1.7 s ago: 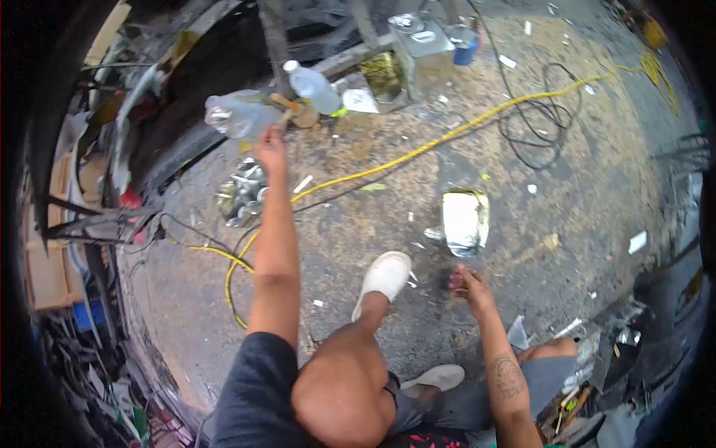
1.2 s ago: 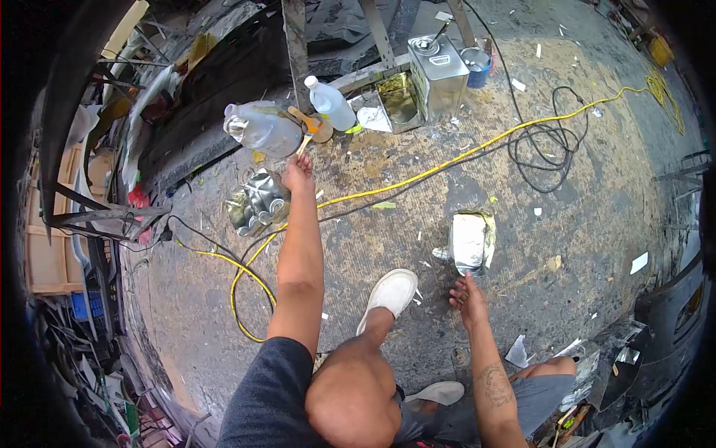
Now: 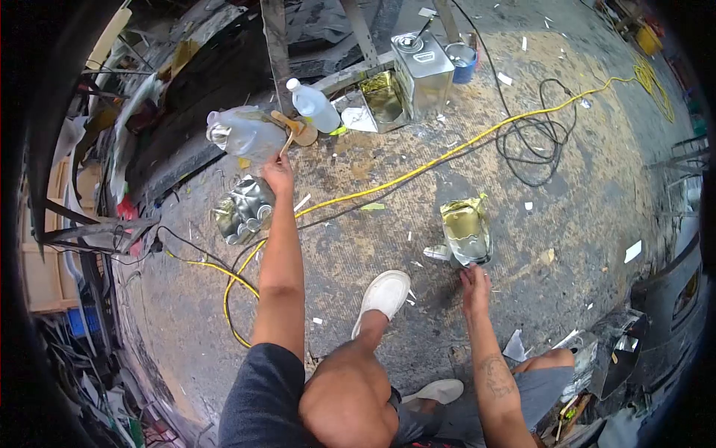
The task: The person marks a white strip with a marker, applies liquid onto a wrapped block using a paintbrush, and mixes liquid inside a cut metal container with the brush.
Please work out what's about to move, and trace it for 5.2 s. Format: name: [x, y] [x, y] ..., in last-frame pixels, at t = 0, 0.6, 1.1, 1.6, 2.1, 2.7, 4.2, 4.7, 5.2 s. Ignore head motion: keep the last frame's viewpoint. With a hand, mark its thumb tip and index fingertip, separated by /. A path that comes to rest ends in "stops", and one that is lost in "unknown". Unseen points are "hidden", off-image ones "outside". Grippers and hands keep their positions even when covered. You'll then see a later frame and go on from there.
wooden paintbrush with orange bristles: [288, 142] [288, 142] [342, 200] [339, 160] [295, 226] [528, 181] [655, 360] [658, 357] [662, 355]
cut metal container with gold interior: [465, 232] [457, 243] [485, 258] [512, 285] [534, 275] [531, 292] hidden [541, 329] [540, 331]
left hand: [281, 152]/[281, 150] [284, 156]/[283, 156] [325, 219]/[327, 212] [315, 183]/[315, 169] [279, 255]/[281, 248] [498, 211]/[487, 213] [646, 361]/[646, 354] [643, 360]/[647, 354] [646, 356]/[652, 346]
right hand: [476, 264]/[474, 269] [475, 276]/[488, 276] [505, 283]/[528, 267] [530, 304]/[544, 289] [551, 300]/[562, 287] [545, 312]/[565, 294] [571, 353]/[588, 337] [558, 346]/[573, 329] [550, 347]/[572, 326]

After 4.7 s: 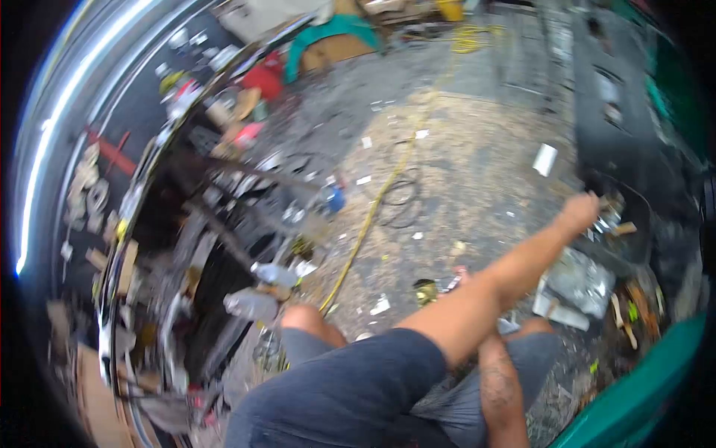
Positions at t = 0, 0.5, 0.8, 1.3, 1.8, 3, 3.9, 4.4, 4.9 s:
wooden paintbrush with orange bristles: [601, 170] [598, 163] [588, 154] [588, 168] [579, 192] [397, 246] [299, 247] [212, 138] hidden
cut metal container with gold interior: [432, 291] [435, 293] [434, 292] [427, 296] [433, 295] [434, 298] [414, 298] [461, 297] hidden
left hand: [593, 196]/[591, 188] [585, 192]/[580, 180] [587, 182]/[578, 176] [576, 197]/[573, 186] [573, 197]/[570, 195] [372, 259]/[374, 269] [282, 252]/[290, 258] [191, 147]/[202, 153] unknown
right hand: [449, 288]/[459, 269] [445, 295]/[459, 268] [446, 293]/[460, 268] [438, 296]/[454, 271] [444, 296]/[460, 271] [444, 305]/[474, 279] [416, 319]/[413, 342] [454, 352]/[477, 379] unknown

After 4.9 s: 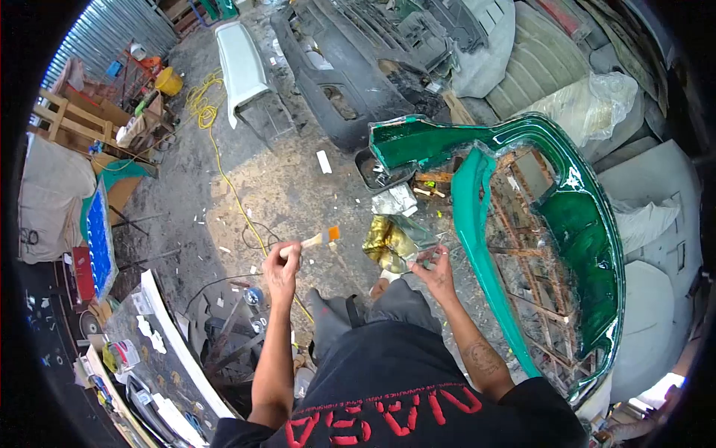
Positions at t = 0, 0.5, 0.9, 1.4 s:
wooden paintbrush with orange bristles: [312, 241] [364, 187] [371, 164] [374, 157]
cut metal container with gold interior: [395, 243] [394, 192] [385, 166] [387, 164]
left hand: [297, 248]/[299, 248] [358, 183]/[360, 180] [363, 167]/[367, 162] [366, 160]/[372, 156]
right hand: [410, 264]/[432, 246] [397, 217]/[432, 206] [376, 185]/[423, 184] [383, 182]/[424, 182]

